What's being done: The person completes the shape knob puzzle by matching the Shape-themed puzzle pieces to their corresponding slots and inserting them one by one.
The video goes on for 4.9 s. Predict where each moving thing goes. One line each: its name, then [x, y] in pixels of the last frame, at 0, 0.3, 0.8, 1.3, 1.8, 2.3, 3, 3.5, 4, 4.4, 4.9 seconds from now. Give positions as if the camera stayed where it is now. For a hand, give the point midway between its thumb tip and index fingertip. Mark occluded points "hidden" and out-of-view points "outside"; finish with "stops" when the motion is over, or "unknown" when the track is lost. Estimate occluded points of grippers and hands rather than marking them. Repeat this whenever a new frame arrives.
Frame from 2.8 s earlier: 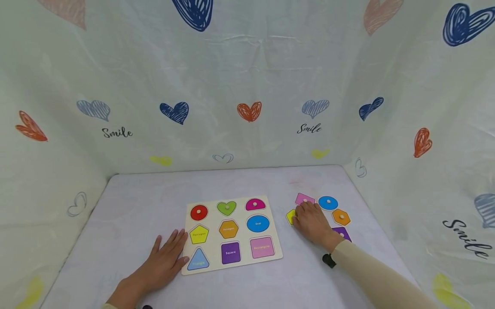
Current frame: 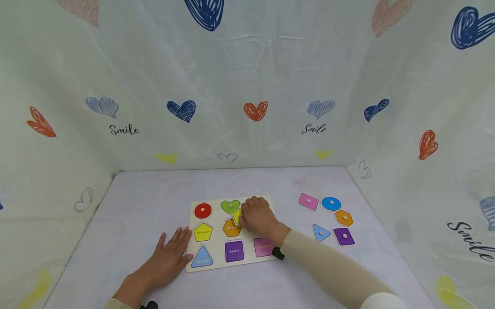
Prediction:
yellow pentagon puzzle piece: [239, 217] [228, 221] [215, 226] [208, 230] [203, 231] stops
right hand: [242, 217] [230, 221] [216, 227] [207, 229] [201, 229] [199, 230] [197, 230] [198, 230] [198, 230] [198, 230] [203, 225]

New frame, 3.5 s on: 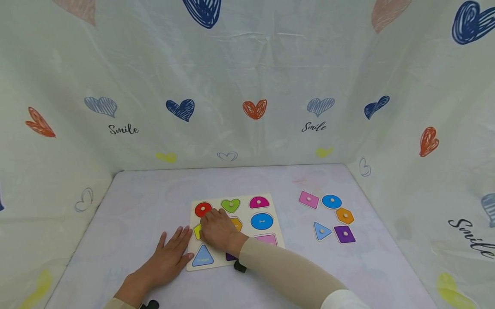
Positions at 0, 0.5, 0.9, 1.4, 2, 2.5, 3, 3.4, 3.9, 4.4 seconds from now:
right hand: [198, 229] [199, 229] [198, 229] [203, 224] [215, 218] [229, 212] [252, 208] [271, 207] [306, 207] [339, 215]

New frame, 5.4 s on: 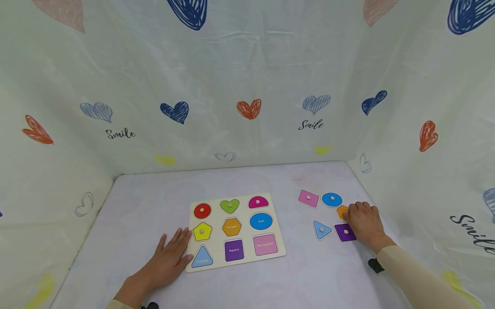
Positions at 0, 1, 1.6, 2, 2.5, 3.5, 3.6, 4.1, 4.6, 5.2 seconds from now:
orange hexagon puzzle piece: [344, 212] [343, 209] [337, 206] [328, 205] [316, 206] [290, 208] [287, 208] [276, 209] [261, 213] [242, 217]
right hand: [350, 217] [350, 215] [344, 212] [336, 210] [324, 211] [293, 210] [291, 210] [279, 211] [263, 215] [244, 218]

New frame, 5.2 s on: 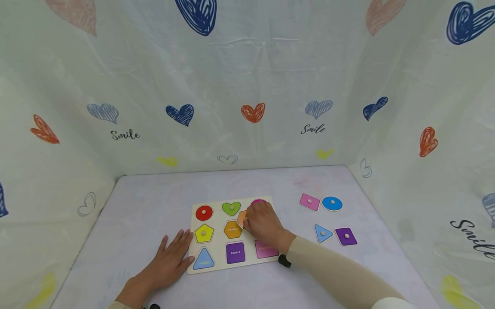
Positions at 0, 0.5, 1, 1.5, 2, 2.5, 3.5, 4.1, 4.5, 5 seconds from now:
orange hexagon puzzle piece: [244, 219] [235, 224] [232, 227] stops
right hand: [246, 221] [237, 224] [232, 226] [231, 229] [231, 229] [232, 228] [260, 215] [290, 207] [312, 205] [331, 203]

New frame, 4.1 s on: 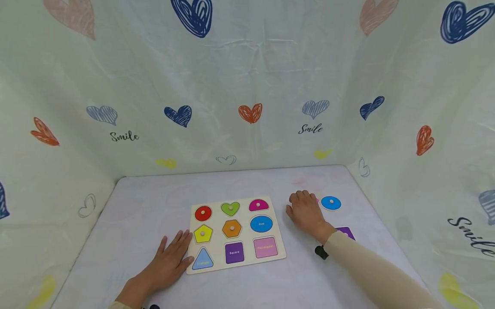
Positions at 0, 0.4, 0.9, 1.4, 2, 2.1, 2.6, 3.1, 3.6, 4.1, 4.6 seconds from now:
blue oval puzzle piece: [331, 203] [331, 203] [331, 203] [330, 203] [329, 202] [329, 203] [327, 202] [327, 198] [317, 196] [298, 198] [282, 203]
right hand: [288, 207] [311, 204] [329, 203] [333, 202] [333, 202] [333, 203] [333, 203] [333, 200] [323, 197] [303, 200] [286, 205]

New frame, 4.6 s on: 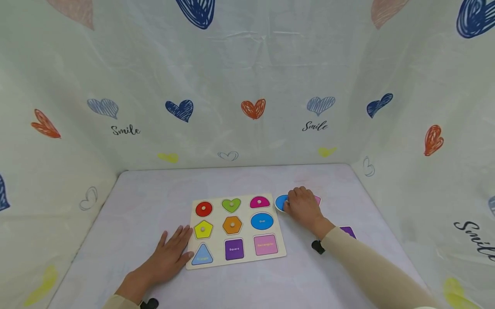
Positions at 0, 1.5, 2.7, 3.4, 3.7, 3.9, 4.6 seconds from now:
blue oval puzzle piece: [283, 203] [259, 220] stops
right hand: [288, 203] [262, 220] [261, 220] [261, 220] [261, 221] [261, 221] [267, 222]

